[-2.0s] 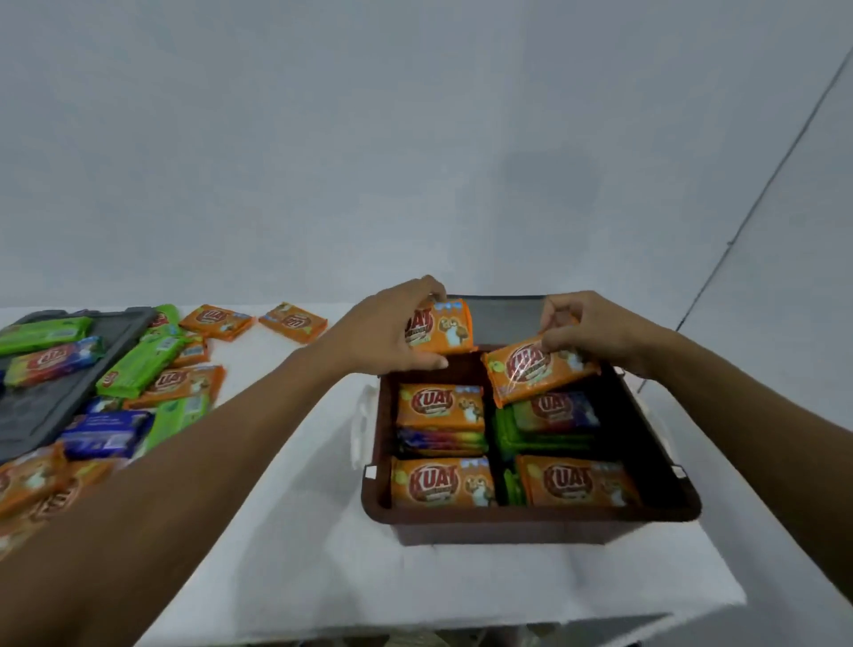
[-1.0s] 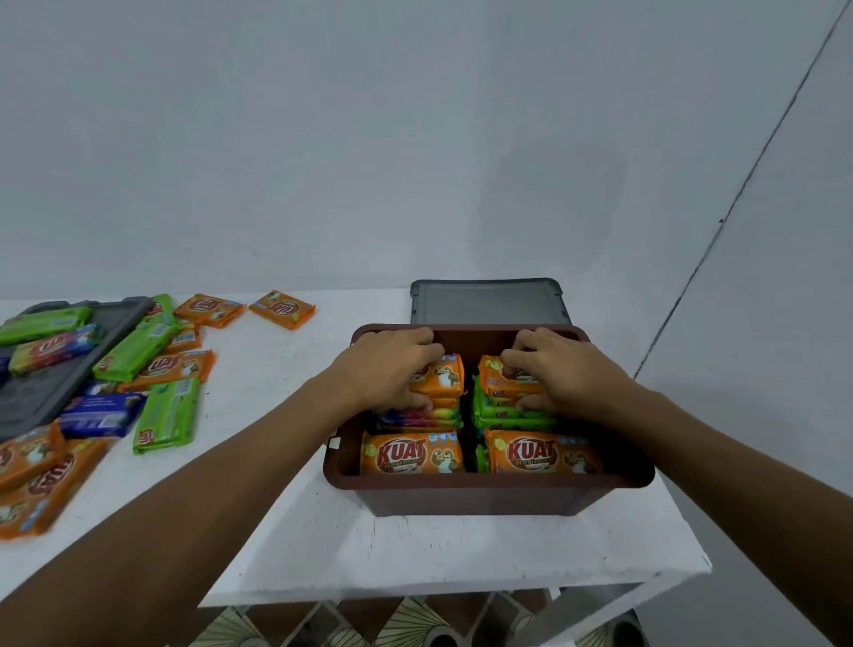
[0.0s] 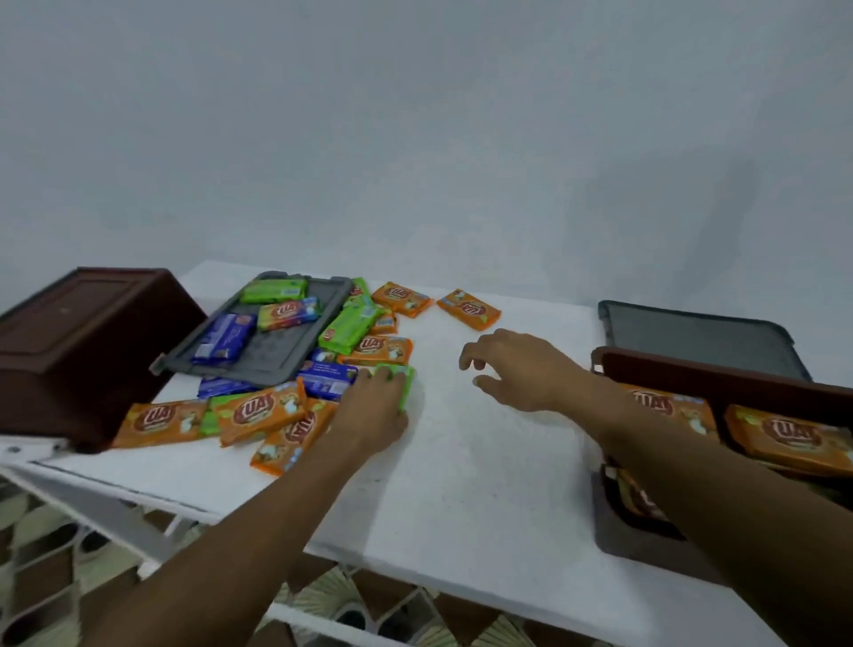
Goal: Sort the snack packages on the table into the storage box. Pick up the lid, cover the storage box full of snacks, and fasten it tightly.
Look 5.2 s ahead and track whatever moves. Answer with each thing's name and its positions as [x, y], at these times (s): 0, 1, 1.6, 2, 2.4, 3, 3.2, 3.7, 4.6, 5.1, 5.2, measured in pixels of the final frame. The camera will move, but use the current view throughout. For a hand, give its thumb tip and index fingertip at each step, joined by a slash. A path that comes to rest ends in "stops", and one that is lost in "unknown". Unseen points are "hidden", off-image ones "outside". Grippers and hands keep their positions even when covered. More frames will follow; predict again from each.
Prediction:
green snack pack: [389, 384] [448, 377] [607, 350] [827, 458] [825, 529] [830, 537] [833, 536] [822, 529] [837, 535] stops
green snack pack: [350, 324] [378, 327] [466, 336] [666, 400] [669, 490] [665, 490] [664, 489] [661, 491] [670, 497] stops
gray box lid: [700, 341] [700, 341] [700, 341] [700, 341] [700, 341] [700, 341] [700, 341] [700, 341] [700, 341] [694, 332] [700, 309]
left hand: [406, 410]/[400, 376] [360, 347]/[379, 316] [477, 313]/[481, 312] [713, 383]/[694, 386] [708, 477]/[678, 481] [707, 459]/[669, 469] [702, 467]/[665, 469] [709, 494]/[691, 484] [646, 315]/[630, 317] [637, 287]/[607, 285] [628, 254]/[600, 259]
right hand: [474, 375]/[461, 361] [459, 390]/[468, 368] [597, 350]/[606, 348] [828, 446]/[791, 422] [838, 527]/[801, 502] [759, 506]/[728, 518] [762, 516]/[755, 534] [809, 528]/[775, 502] [771, 338]/[770, 325] [769, 308]/[792, 309] [812, 278]/[820, 288]

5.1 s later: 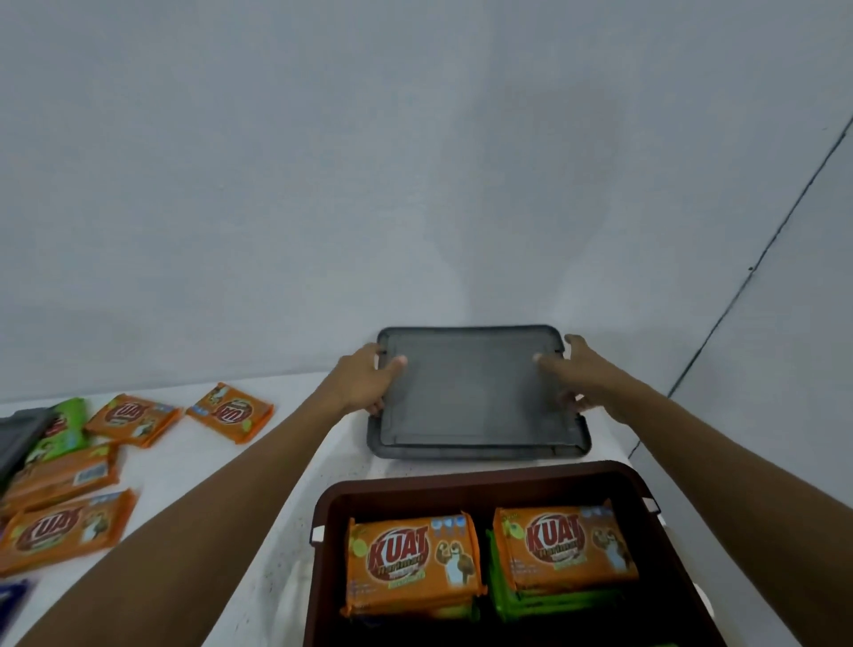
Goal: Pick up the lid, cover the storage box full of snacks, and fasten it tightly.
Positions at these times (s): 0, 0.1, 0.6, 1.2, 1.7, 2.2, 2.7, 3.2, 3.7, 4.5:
gray box lid: [476, 391] [470, 369] [496, 438] [516, 547] [523, 516] [490, 539] [490, 541] [484, 545] [402, 473] [413, 432]
brown storage box: [496, 567] [496, 567] [496, 567] [496, 567] [496, 567] [496, 567] [496, 567] [490, 643] [408, 553] [416, 498]
left hand: [404, 355]/[383, 350] [378, 325]/[363, 326] [334, 435]/[324, 427] [352, 592]/[351, 539] [355, 578]/[357, 531] [351, 617]/[270, 534] [376, 644]/[319, 545] outside/[314, 581] [271, 562]/[245, 510] outside/[141, 617]
right hand: [536, 352]/[561, 341] [560, 319]/[576, 319] [655, 431]/[647, 415] [701, 562]/[668, 541] [736, 511]/[692, 527] [686, 585]/[696, 522] [662, 606]/[666, 556] outside/[658, 552] [503, 547]/[515, 494] outside/[315, 604]

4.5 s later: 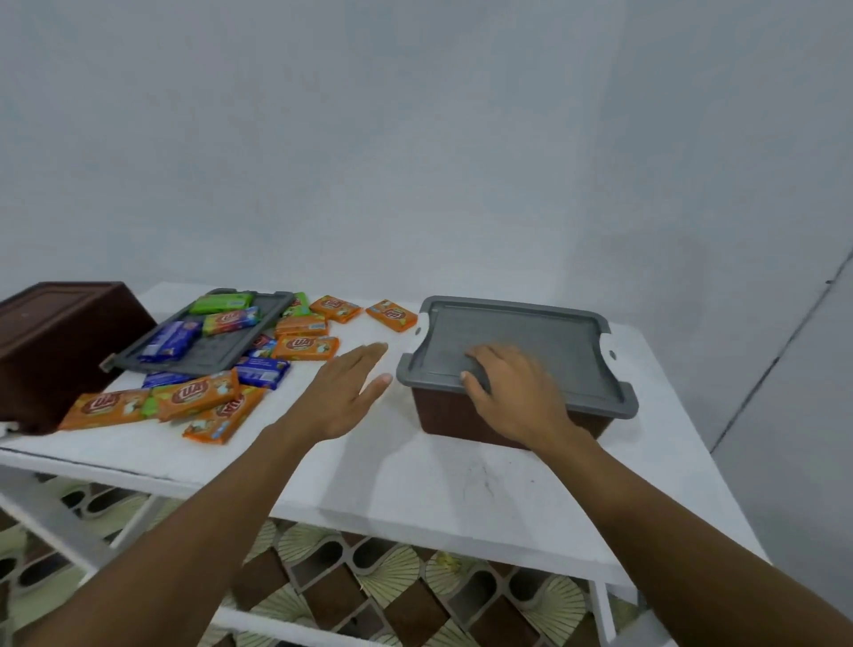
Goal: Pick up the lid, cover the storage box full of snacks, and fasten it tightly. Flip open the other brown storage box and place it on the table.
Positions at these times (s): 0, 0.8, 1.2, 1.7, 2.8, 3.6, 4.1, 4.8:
brown storage box: [64, 350] [64, 350] [64, 350] [64, 350] [69, 376] [42, 347] [71, 361] [59, 359]
gray box lid: [203, 332] [203, 332] [248, 324] [233, 320] stops
blue snack pack: [171, 340] [171, 340] [171, 340] [171, 340] [171, 340] [171, 340] [171, 340] [185, 325]
orange snack pack: [104, 408] [127, 396] [134, 393] [165, 399] stops
orange snack pack: [197, 394] [205, 396] [271, 389] [273, 382] stops
orange snack pack: [225, 415] [207, 421] [275, 413] stops
green snack pack: [160, 399] [160, 399] [225, 394] [213, 393] stops
blue snack pack: [167, 380] [167, 380] [198, 373] stops
left hand: [388, 374]/[385, 344] [155, 396]/[162, 354] [219, 396]/[227, 363] [122, 317]/[142, 303] outside/[21, 293] outside outside [86, 291]/[112, 282]
right hand: [463, 372]/[467, 352] [167, 428]/[188, 383] [243, 409]/[267, 374] [178, 372]/[205, 349] outside/[24, 355] [50, 324]/[70, 329] [70, 338]/[108, 333] [174, 335]/[199, 324]

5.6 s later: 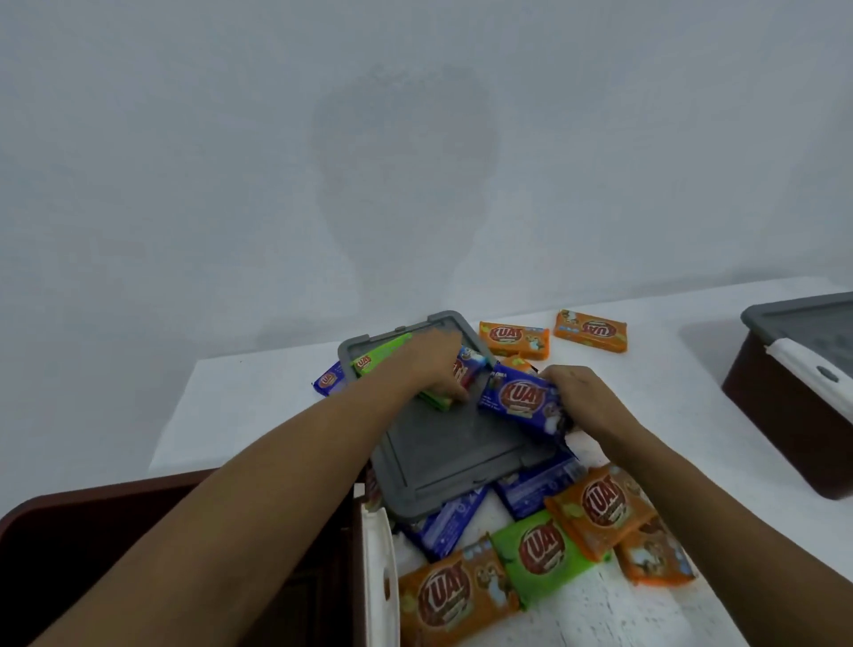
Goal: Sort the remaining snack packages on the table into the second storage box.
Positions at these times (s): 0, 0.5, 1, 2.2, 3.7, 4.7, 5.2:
rainbow snack pack: [460, 370] [310, 346] [83, 642] outside stops
blue snack pack: [525, 400] [449, 380] [311, 552] [301, 553] stops
orange snack pack: [453, 591] [453, 591] [453, 591] [453, 591] [415, 564] outside outside
orange snack pack: [604, 507] [604, 507] [604, 507] [604, 507] [560, 500] outside outside
left hand: [473, 393]/[456, 344] [330, 382]/[325, 313] outside/[165, 544] [251, 573]/[251, 524] [477, 547]/[460, 425] outside outside
right hand: [542, 373]/[535, 387] [435, 389]/[430, 369] [274, 637]/[276, 541] [407, 549]/[390, 529] [541, 579]/[548, 484] outside/[264, 646] outside/[271, 642]

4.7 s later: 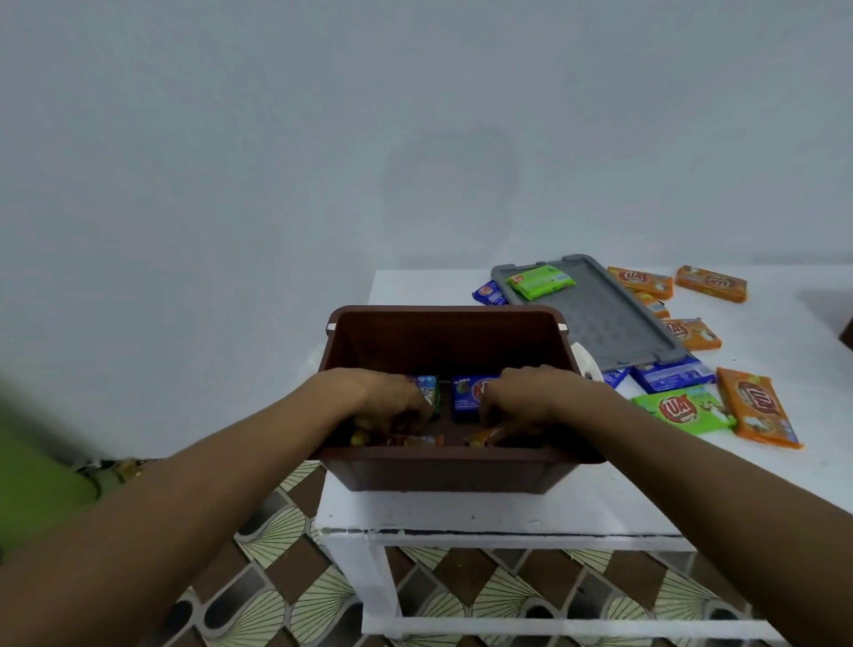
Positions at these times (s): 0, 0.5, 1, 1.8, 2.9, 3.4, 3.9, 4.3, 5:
blue snack pack: [480, 394] [480, 394] [484, 393] [499, 395] [499, 395] hidden hidden hidden hidden
orange snack pack: [757, 406] [757, 406] [757, 406] [776, 421] [612, 314] [482, 391] [487, 384] stops
green snack pack: [682, 410] [682, 410] [682, 410] [701, 413] [496, 316] [412, 390] stops
blue snack pack: [673, 374] [673, 374] [673, 374] [673, 374] [673, 374] [673, 374] [673, 374] [673, 374] [698, 394]
left hand: [386, 428]/[412, 428] [410, 426]/[419, 424] [422, 407]/[431, 385] [727, 415]/[702, 393] [523, 352]/[501, 295] [403, 416]/[425, 358] [413, 411]/[427, 358] [445, 383]/[443, 358] [686, 385]/[655, 368]
right hand: [486, 439]/[484, 422] [500, 431]/[487, 421] [495, 404]/[475, 384] [763, 455]/[786, 431] [623, 342]/[617, 289] [500, 395]/[489, 379] [498, 392]/[507, 373] [509, 343]/[516, 350] [715, 427]/[710, 392]

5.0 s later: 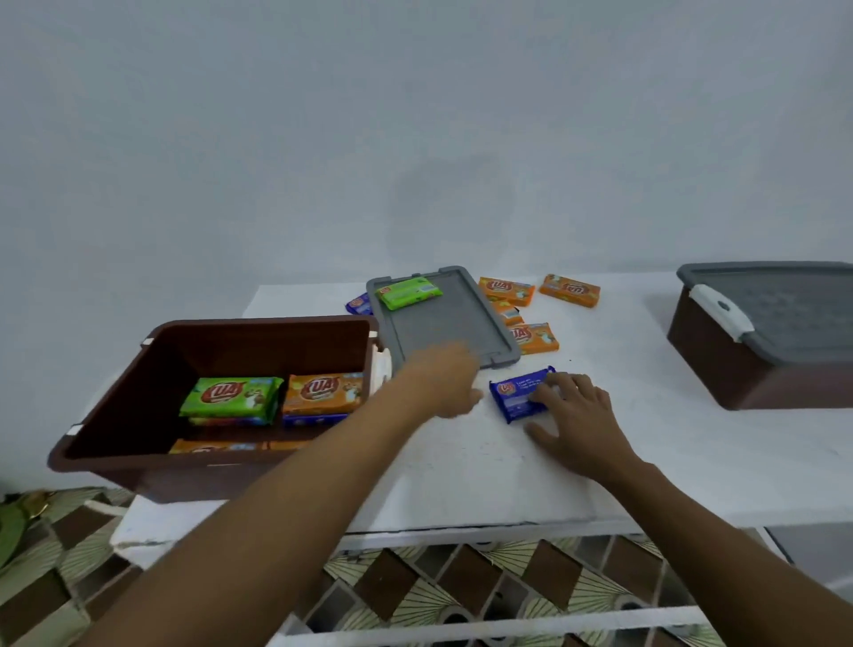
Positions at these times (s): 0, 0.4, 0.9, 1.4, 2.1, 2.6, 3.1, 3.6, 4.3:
blue snack pack: [525, 394] [545, 415] [575, 404] [552, 378] [309, 421] [298, 440] [310, 445] stops
blue snack pack: [440, 390] [444, 393] [465, 394] [468, 355] [215, 434] [216, 444] [220, 454] stops
orange snack pack: [530, 337] [530, 337] [530, 337] [530, 337] [530, 337] [530, 337] [530, 337] [531, 335] [582, 364]
left hand: [483, 384]/[467, 370] [483, 427]/[483, 397] [471, 395]/[463, 378] [484, 318]/[480, 336] [218, 431]/[239, 419] [225, 425]/[225, 422] [265, 367]/[281, 355] [442, 314]/[443, 311] [525, 334]/[513, 305]
right hand: [525, 423]/[528, 390] [540, 434]/[558, 397] [600, 381]/[587, 392] [565, 366]/[560, 366] [296, 400]/[290, 394] [292, 413]/[296, 405] [313, 373]/[317, 371] [547, 360]/[543, 325] [585, 372]/[595, 350]

